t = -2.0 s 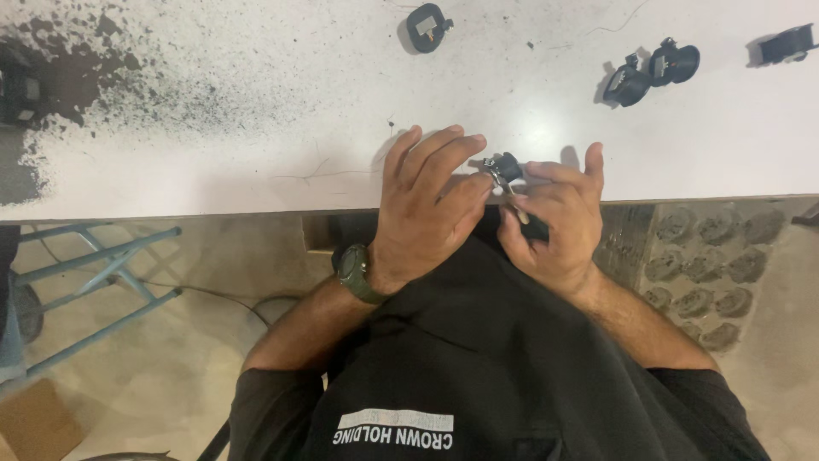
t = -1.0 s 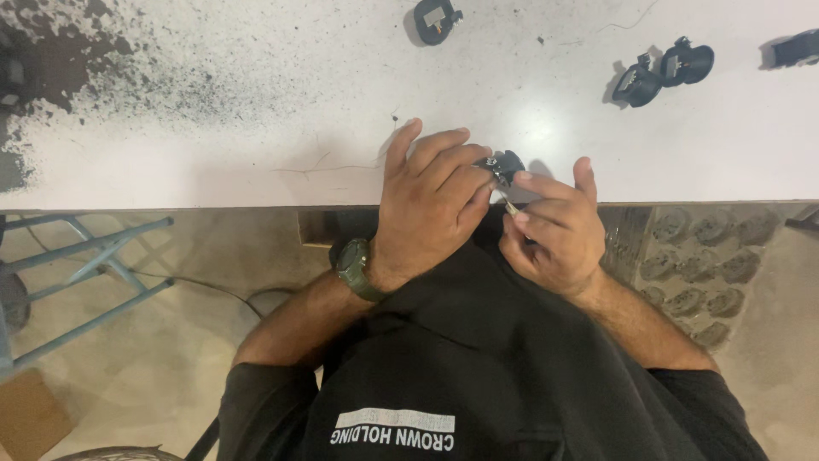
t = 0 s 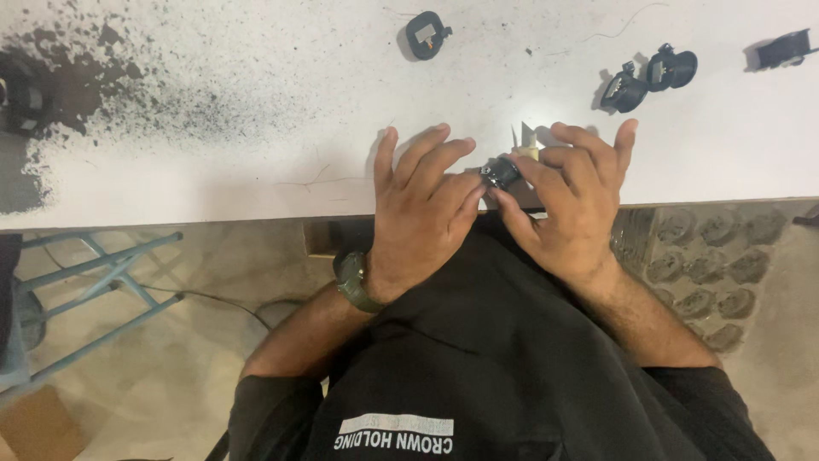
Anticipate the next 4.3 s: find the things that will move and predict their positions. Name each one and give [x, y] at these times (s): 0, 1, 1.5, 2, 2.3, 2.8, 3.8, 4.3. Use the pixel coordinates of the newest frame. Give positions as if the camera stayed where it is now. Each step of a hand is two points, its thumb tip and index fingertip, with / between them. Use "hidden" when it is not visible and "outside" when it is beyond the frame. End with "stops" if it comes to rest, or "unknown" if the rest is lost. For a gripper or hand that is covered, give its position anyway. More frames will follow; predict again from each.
small knife with cream handle: [529, 146] [522, 149] [526, 149] [523, 151] [531, 144] [530, 221] [564, 150] [512, 149]
small black coil bobbin: [500, 173] [498, 174] [505, 173] [507, 176] [505, 170] [517, 183] [596, 104] [596, 104]
small black coil bobbin: [426, 35] [426, 35] [426, 35] [426, 35] [426, 35] [426, 35] [429, 38] [481, 173]
left hand: [481, 187]/[474, 179] [474, 183]/[469, 180] [491, 178]/[484, 176] [494, 183]/[489, 172] [480, 179]/[472, 170] [500, 196]/[485, 190] [414, 53]/outside [498, 193]/[478, 156]
right hand: [498, 192]/[517, 161] [486, 191]/[510, 166] [491, 189]/[513, 161] [493, 192]/[517, 167] [504, 190]/[520, 161] [522, 216]/[536, 208] [571, 176]/[556, 167] [489, 195]/[498, 160]

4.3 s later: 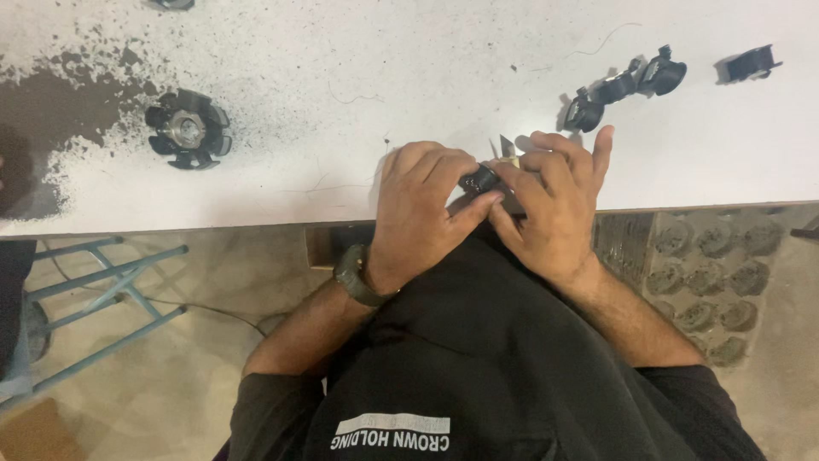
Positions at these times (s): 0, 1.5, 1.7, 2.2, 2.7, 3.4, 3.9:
small knife with cream handle: [509, 156] [510, 217] [510, 217] [500, 216] [498, 205] [525, 151] [523, 167]
small black coil bobbin: [480, 181] [495, 185] [493, 185] [491, 182] [486, 183] [495, 174] [491, 188]
left hand: [497, 199]/[477, 164] [484, 202]/[477, 205] [491, 203]/[486, 200] [477, 203]/[473, 194] [469, 208]/[472, 194] [482, 169]/[474, 171] [460, 187]/[465, 171]
right hand: [488, 201]/[496, 167] [504, 211]/[513, 209] [502, 214]/[511, 210] [501, 221]/[510, 222] [502, 208]/[503, 213] [493, 190]/[509, 167] [487, 204]/[510, 181]

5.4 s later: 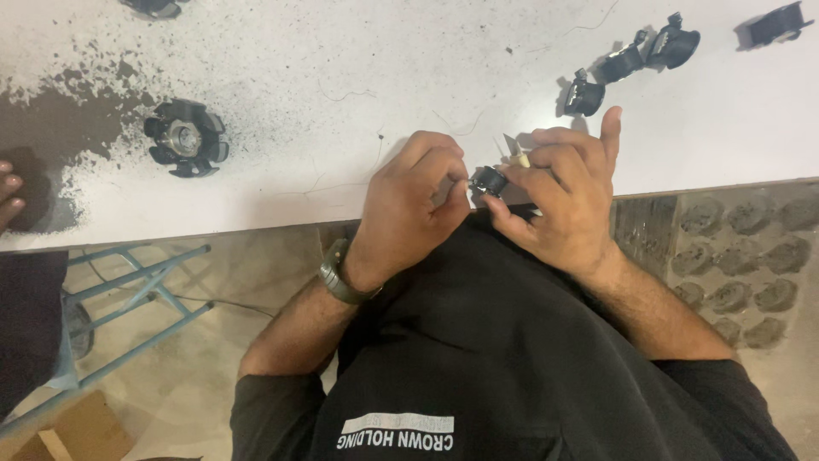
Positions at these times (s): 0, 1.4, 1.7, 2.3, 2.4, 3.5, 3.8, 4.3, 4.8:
small knife with cream handle: [520, 156] outside [584, 61] hidden hidden [586, 139] [573, 187] [514, 181] [512, 184]
small black coil bobbin: [488, 182] [569, 106] [566, 117] hidden hidden hidden hidden hidden hidden
black stator ring with metal hub: [186, 138] [186, 138] [186, 138] [186, 138] [186, 138] [460, 159] [465, 156] [476, 170] [478, 167]
left hand: [466, 185]/[460, 177] [393, 163]/[388, 158] [375, 166]/[370, 164] [235, 231]/[225, 225] [168, 226]/[118, 220] [488, 197]/[441, 121] [488, 181]/[465, 133] [474, 171]/[468, 153] [477, 173]/[470, 161]
right hand: [490, 196]/[508, 173] outside [587, 75]/[598, 67] [695, 22]/[711, 5] unknown

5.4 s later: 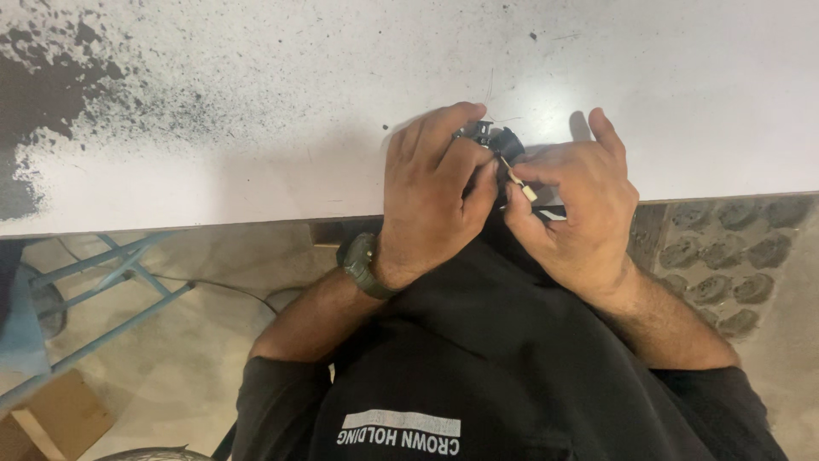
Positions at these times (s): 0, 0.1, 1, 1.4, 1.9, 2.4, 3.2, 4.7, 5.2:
small knife with cream handle: [521, 183] [523, 183] [526, 186] [540, 188] [535, 191] [533, 190] [527, 187] stops
right hand: [515, 184]/[526, 172] [515, 184]/[528, 172] [516, 187]/[529, 178] [530, 186]/[553, 180] [527, 189]/[547, 183] [523, 188]/[542, 184] [516, 184]/[531, 180] stops

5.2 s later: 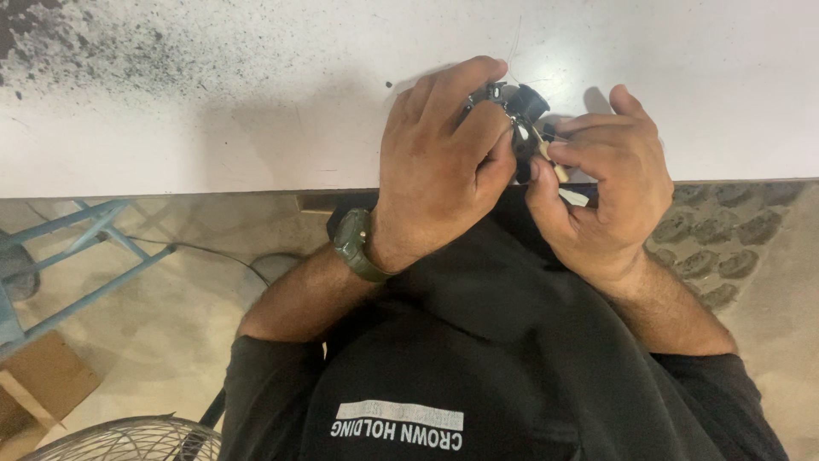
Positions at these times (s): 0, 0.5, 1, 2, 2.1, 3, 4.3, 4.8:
small knife with cream handle: [549, 156] [548, 153] [544, 157] [551, 135] [551, 135] [553, 131] [514, 144] [516, 130]
black stator ring with metal hub: [513, 129] [513, 122] [509, 123] [497, 132] [492, 131] [497, 135] [503, 139] [507, 135]
left hand: [506, 129]/[488, 132] [504, 125]/[497, 123] [494, 135]/[492, 125] [502, 106]/[499, 91] [485, 113]/[482, 97] [486, 132]/[487, 126] [469, 134]/[469, 126] [467, 148]/[463, 140]
right hand: [534, 155]/[560, 151] [531, 151]/[556, 144] [530, 156]/[554, 152] [543, 133]/[563, 126] [540, 133]/[559, 125] [533, 128]/[557, 121] [514, 152]/[527, 153] [521, 138]/[533, 137]

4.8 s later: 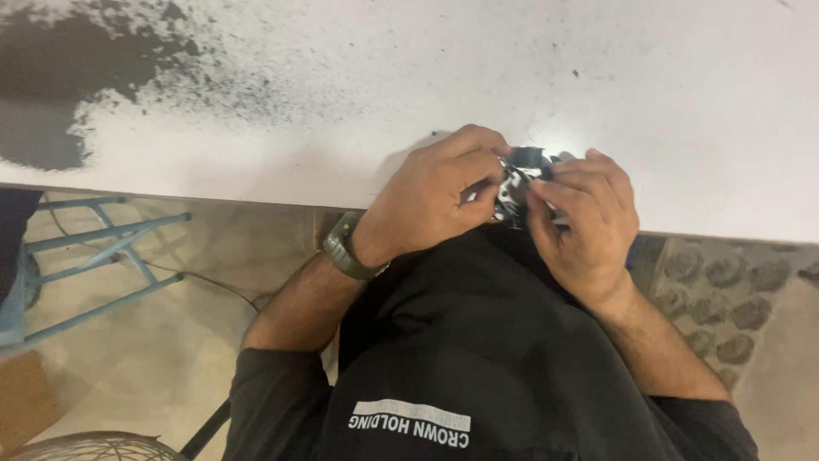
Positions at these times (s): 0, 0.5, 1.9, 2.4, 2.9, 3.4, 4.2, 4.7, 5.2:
small knife with cream handle: [530, 182] [730, 109] [556, 201] [557, 199] [562, 196] [559, 195] [571, 196] [570, 181] [564, 194]
black stator ring with metal hub: [522, 186] [710, 107] [738, 109] stops
black stator ring with metal hub: hidden outside [529, 174] [528, 173] [532, 171] [528, 170] [526, 179] [532, 176] [539, 181]
left hand: [490, 191]/[488, 184] outside [524, 183]/[522, 164] [520, 190]/[515, 181] [525, 174]/[519, 162] [524, 172]/[518, 164] [518, 167]/[506, 158] [513, 162]/[518, 145] [516, 164]/[521, 150]
right hand: [533, 189]/[543, 187] [725, 137]/[743, 127] [547, 201]/[563, 190] [545, 194]/[557, 185] [550, 197]/[564, 183] [548, 192]/[557, 183] [561, 191]/[577, 181] [559, 178]/[575, 167] [553, 189]/[570, 182]

